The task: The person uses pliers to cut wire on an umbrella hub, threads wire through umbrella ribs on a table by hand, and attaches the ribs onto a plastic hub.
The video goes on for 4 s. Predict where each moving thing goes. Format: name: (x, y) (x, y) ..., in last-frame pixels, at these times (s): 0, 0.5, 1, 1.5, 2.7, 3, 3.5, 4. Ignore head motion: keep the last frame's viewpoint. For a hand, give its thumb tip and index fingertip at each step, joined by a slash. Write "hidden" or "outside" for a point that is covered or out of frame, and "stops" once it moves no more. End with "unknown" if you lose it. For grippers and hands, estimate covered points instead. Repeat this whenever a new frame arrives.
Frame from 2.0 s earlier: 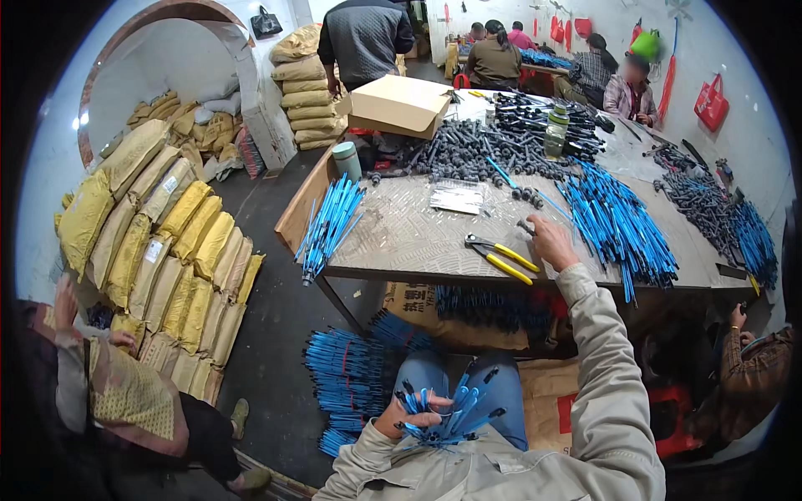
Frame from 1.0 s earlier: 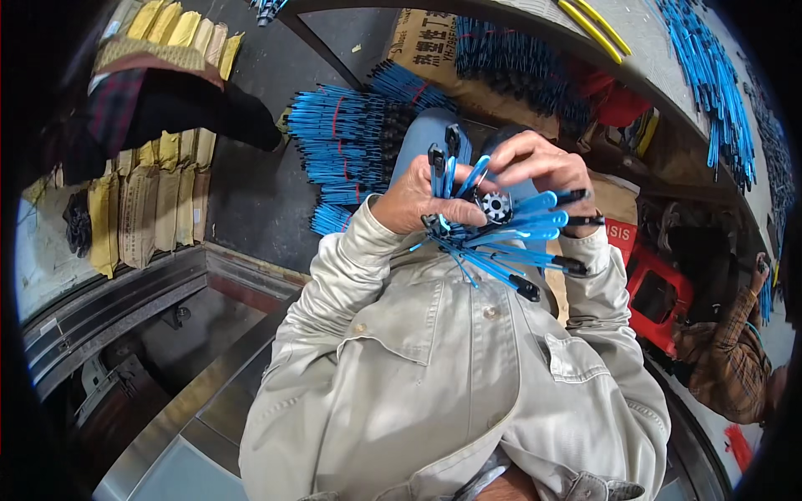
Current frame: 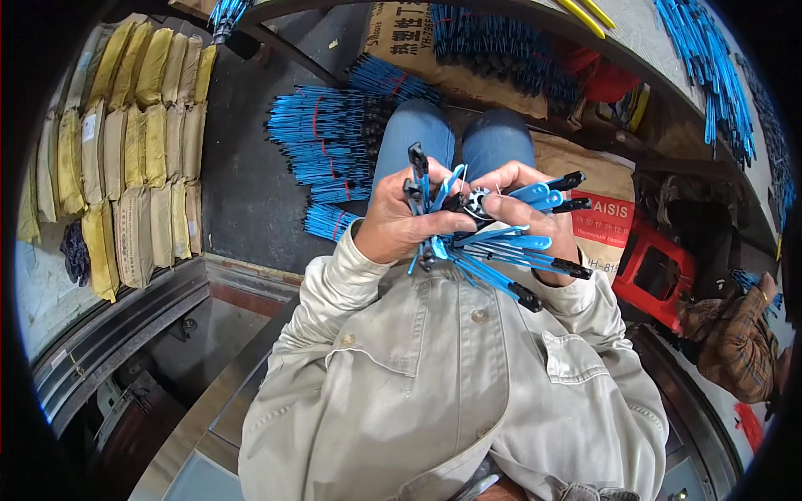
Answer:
grey plastic umbrella hub: (475, 204) (466, 209) (462, 199) (470, 189) (482, 237) (479, 236) (485, 235) (485, 260)
wired bundle of blue umbrella ribs: (482, 230) (473, 237) (466, 219) (470, 208) (467, 260) (468, 257) (471, 255) (482, 274)
left hand: (465, 225)/(458, 196) (460, 233)/(450, 206) (451, 214)/(454, 185) (458, 203)/(468, 177) (450, 221)/(449, 222) (450, 253)/(443, 236) (459, 243)/(445, 228) (469, 258)/(456, 243)
right hand: (488, 200)/(481, 191) (478, 209)/(474, 200) (475, 220)/(484, 186) (486, 200)/(490, 176) (486, 258)/(485, 224) (487, 259)/(482, 223) (488, 254)/(487, 216) (500, 273)/(487, 215)

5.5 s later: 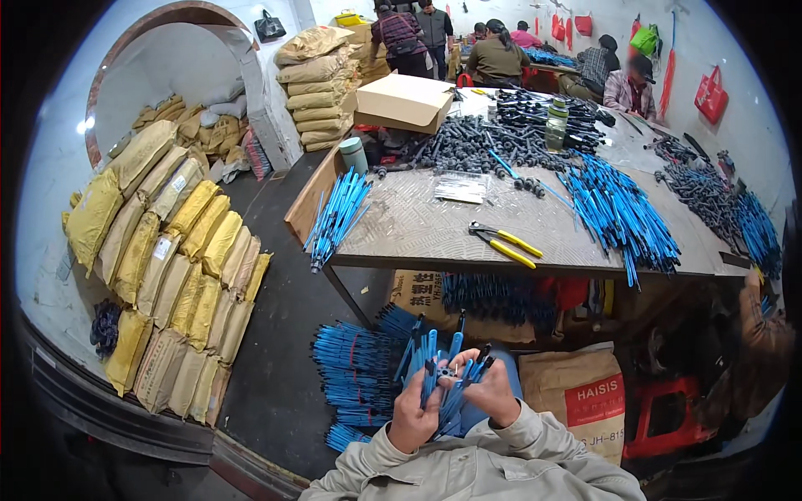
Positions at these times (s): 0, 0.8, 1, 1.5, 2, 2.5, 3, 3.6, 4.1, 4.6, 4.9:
yellow-handled pliers: (503, 242) (503, 242) (503, 242) (503, 242) (503, 242) (503, 242) (496, 236) (477, 346) (462, 393) (458, 377) (452, 376)
grey plastic umbrella hub: (447, 374) (461, 379) (458, 386) (436, 404) (428, 417) (432, 402) (429, 390) (415, 393) (427, 422) (418, 406) (413, 402)
wired bundle of blue umbrella ribs: (444, 377) (453, 380) (452, 386) (441, 399) (431, 415) (433, 394) (433, 380) (425, 379) (432, 413) (423, 396) (418, 391)
left hand: (442, 389)/(435, 365) (459, 397)/(453, 383) (458, 402)/(452, 387) (437, 413)/(441, 397) (446, 430)/(436, 408) (446, 407)/(434, 393) (445, 397)/(440, 391) (435, 399)/(429, 389) (449, 430)/(440, 413) (445, 417)/(435, 397) (442, 412)/(430, 392)
right hand: (442, 382)/(454, 371) (454, 391)/(467, 374) (452, 397)/(464, 380) (450, 417)/(446, 418) (435, 430)/(441, 424) (443, 406)/(448, 408) (499, 247)/(515, 237) (491, 342)/(476, 329) (481, 373)/(464, 372) (478, 370)/(468, 369) (472, 376)/(462, 369)

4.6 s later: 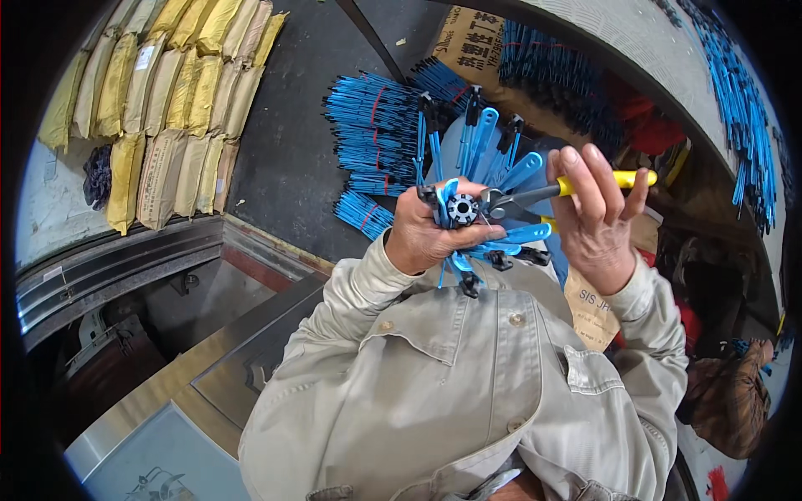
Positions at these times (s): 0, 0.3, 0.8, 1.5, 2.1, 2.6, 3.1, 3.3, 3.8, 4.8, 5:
yellow-handled pliers: (551, 198) (546, 195) (566, 262) (550, 244) (552, 231) (549, 265) (549, 270) (548, 255) (528, 181) (522, 110) (475, 47)
grey plastic umbrella hub: (461, 209) (456, 203) (481, 240) (467, 228) (474, 222) (476, 234) (474, 240) (473, 227) (455, 178) (450, 151) (425, 97)
wired bundle of blue umbrella ribs: (472, 194) (465, 185) (490, 230) (481, 204) (471, 201) (470, 216) (478, 223) (478, 207) (445, 144) (439, 108) (408, 49)
left hand: (496, 238)/(490, 201) (497, 234)/(487, 194) (502, 284)/(517, 226) (500, 274)/(505, 214) (507, 275)/(507, 203) (492, 286)/(514, 229) (496, 282)/(514, 227) (494, 277)/(509, 221) (489, 217)/(480, 161) (464, 192)/(466, 140) (441, 127)/(442, 91)
right hand: (562, 184)/(551, 178) (552, 190)/(546, 176) (584, 310)/(575, 283) (566, 284)/(570, 240) (588, 252)/(568, 225) (581, 312)/(546, 291) (583, 319)/(553, 277) (584, 299)/(556, 260) (548, 222)/(538, 183) (569, 162)/(579, 148) (527, 101)/(536, 87)

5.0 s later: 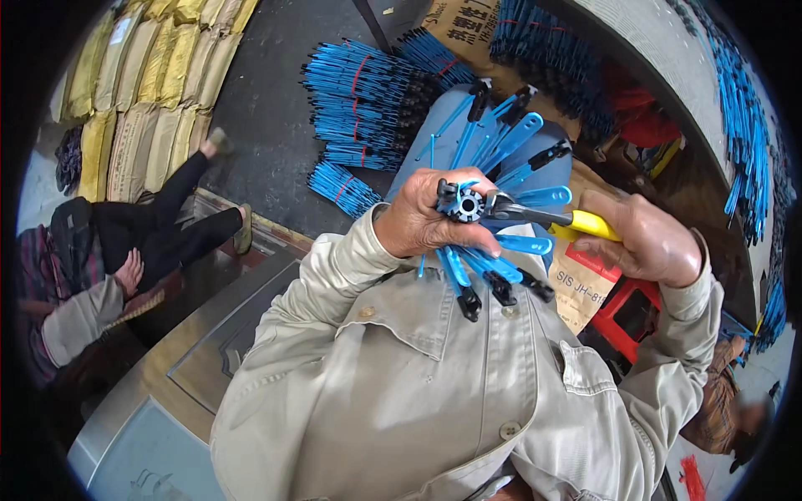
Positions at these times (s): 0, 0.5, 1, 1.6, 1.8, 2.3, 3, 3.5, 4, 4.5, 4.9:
yellow-handled pliers: (563, 220) (618, 65) (634, 19) (643, 25) (643, 28) (651, 46) stops
grey plastic umbrella hub: (469, 205) (464, 104) outside outside outside outside stops
wired bundle of blue umbrella ribs: (482, 194) (483, 93) outside outside outside outside stops
loose bunch of blue umbrella ribs: hidden hidden hidden hidden hidden hidden hidden (702, 74) (703, 74) (706, 57) (616, 66)
left hand: (486, 266)/(491, 205) (469, 117)/(468, 106) unknown
right hand: (578, 258)/(589, 228) (600, 106)/(622, 96) (637, 53)/(650, 56) (650, 61)/(654, 63) (651, 61)/(655, 64) (666, 68)/(664, 70) (729, 117)/(733, 120) (708, 84)/(712, 89) (712, 70)/(718, 75) (709, 77)/(709, 79) (638, 130)/(641, 130)

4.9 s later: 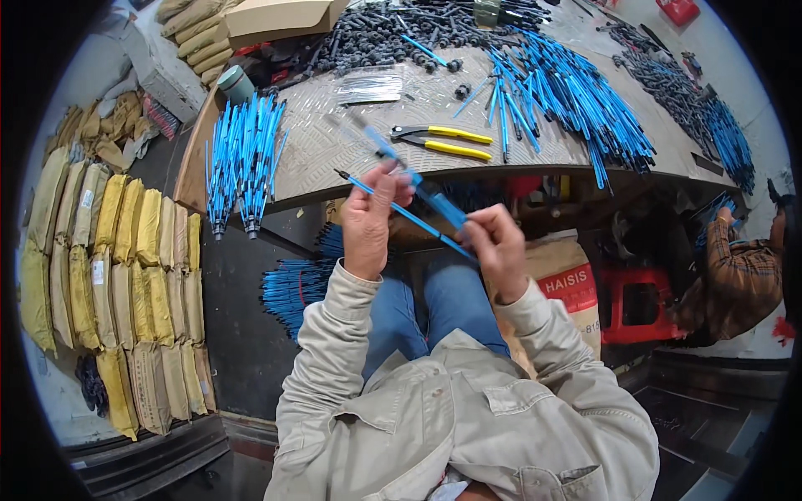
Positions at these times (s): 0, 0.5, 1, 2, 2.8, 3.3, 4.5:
loose bunch of blue umbrella ribs: (414, 198) (403, 222) (371, 255) (378, 244) (403, 263) (395, 264) (319, 270)
left hand: (385, 183)/(392, 168) (380, 182)/(392, 171) (344, 217)/(349, 209) (337, 215)/(357, 205) (401, 240)/(416, 244) (390, 237)/(414, 245) (256, 259)/(252, 245)
right hand: (469, 223)/(473, 220) (506, 112)/(508, 117) (502, 171)/(505, 175) (518, 104)/(525, 109) (509, 118)/(515, 123) (444, 98)/(448, 104) (518, 97)/(518, 104)

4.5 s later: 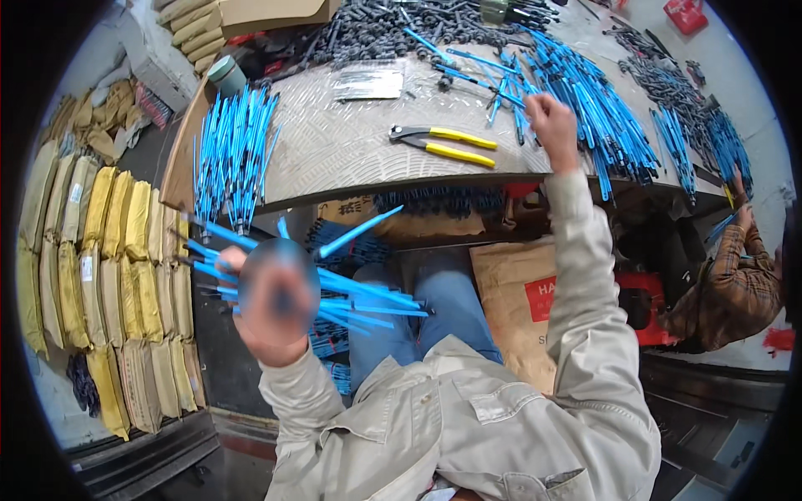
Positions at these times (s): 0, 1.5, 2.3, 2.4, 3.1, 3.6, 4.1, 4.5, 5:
loose bunch of blue umbrella ribs: (313, 283) (371, 262) (376, 248) (376, 248) (374, 242) (373, 277) (366, 257) (362, 239) (355, 238)
left hand: (247, 272)/(244, 256) (352, 221)/(366, 218) (365, 220)/(375, 203) (363, 215)/(374, 198) (356, 212)/(358, 209) (346, 248)/(361, 232) (341, 208)/(350, 197) (339, 200)/(343, 194) (319, 205)/(327, 204)
right hand: (523, 103)/(522, 110) (489, 161)/(485, 156) (529, 210)/(528, 196) (510, 227)/(508, 213) (444, 265)/(434, 255) (530, 105)/(542, 109) (457, 201)/(467, 205) (432, 282)/(438, 284) (435, 281)/(441, 278)

